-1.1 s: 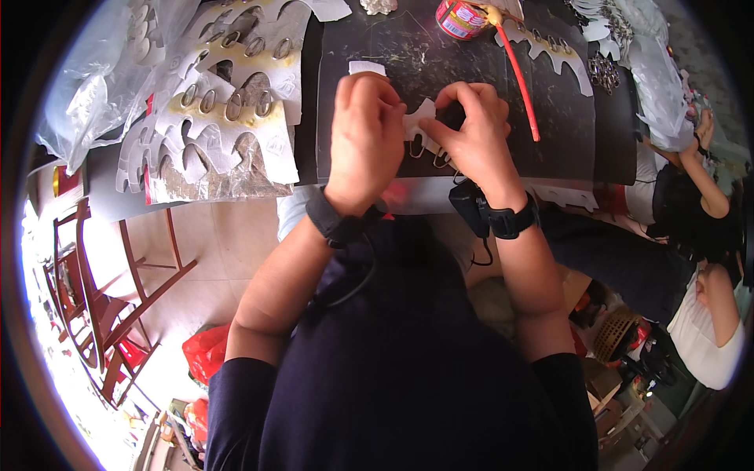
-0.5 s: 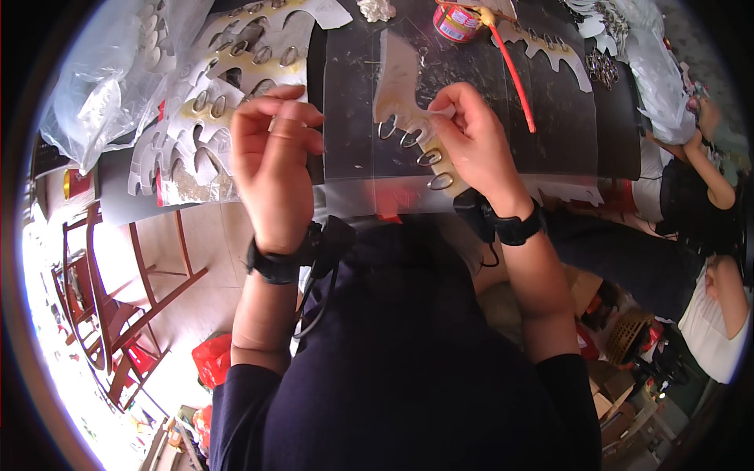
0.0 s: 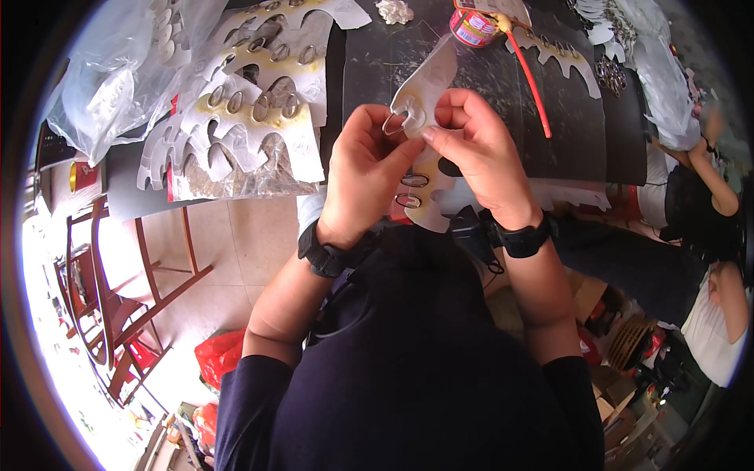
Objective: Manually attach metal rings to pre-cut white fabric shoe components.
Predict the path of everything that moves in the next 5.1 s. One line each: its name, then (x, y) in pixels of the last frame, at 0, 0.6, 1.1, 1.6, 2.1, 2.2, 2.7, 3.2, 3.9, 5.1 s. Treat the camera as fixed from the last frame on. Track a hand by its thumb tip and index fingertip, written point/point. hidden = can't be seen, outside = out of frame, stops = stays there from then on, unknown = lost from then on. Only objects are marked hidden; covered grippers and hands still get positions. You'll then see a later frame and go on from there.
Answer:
white fabric shoe piece with metal rings: (424, 146) (423, 150) (419, 141) (426, 149) (429, 156) (429, 156) (431, 158) (429, 158) (440, 141) (446, 136)
left hand: (419, 142)/(407, 124) (414, 138)/(399, 109) (407, 136)/(385, 103) (421, 154)/(404, 111) (418, 159)/(412, 114) (418, 159)/(412, 115) (418, 155)/(407, 116) (418, 133)/(399, 108) (423, 142)/(412, 109) (431, 162)/(427, 134)
right hand: (427, 131)/(431, 106) (427, 135)/(419, 118) (437, 135)/(465, 104) (436, 141)/(442, 134) (436, 154)/(444, 144) (438, 151)/(445, 143) (443, 142)/(447, 135) (433, 142)/(455, 107) (453, 127)/(442, 104) (454, 137)/(453, 98)

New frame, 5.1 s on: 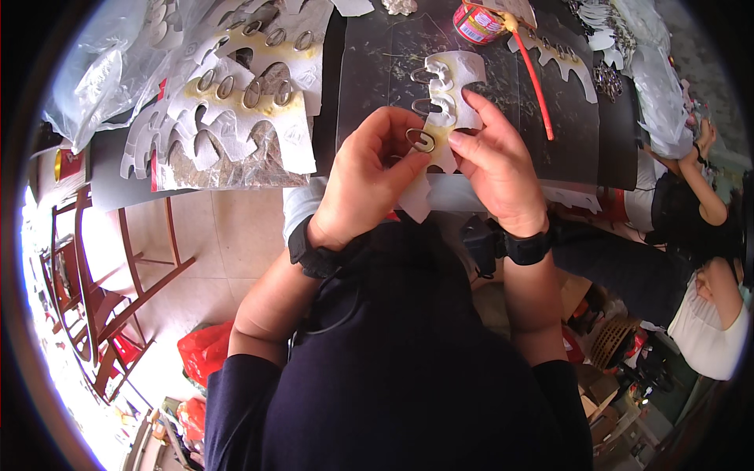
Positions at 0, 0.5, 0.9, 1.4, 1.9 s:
white fabric shoe piece with metal rings: (443, 132) (417, 130) (367, 104) (325, 114) (338, 134)
left hand: (426, 157)/(424, 128) (405, 139)/(420, 96) (362, 141)/(355, 112) (345, 144)/(357, 123) (376, 140)/(381, 124)
right hand: (451, 133)/(451, 93) (429, 142)/(416, 93) (410, 114)/(405, 91) (376, 135)/(373, 104) (403, 140)/(405, 125)

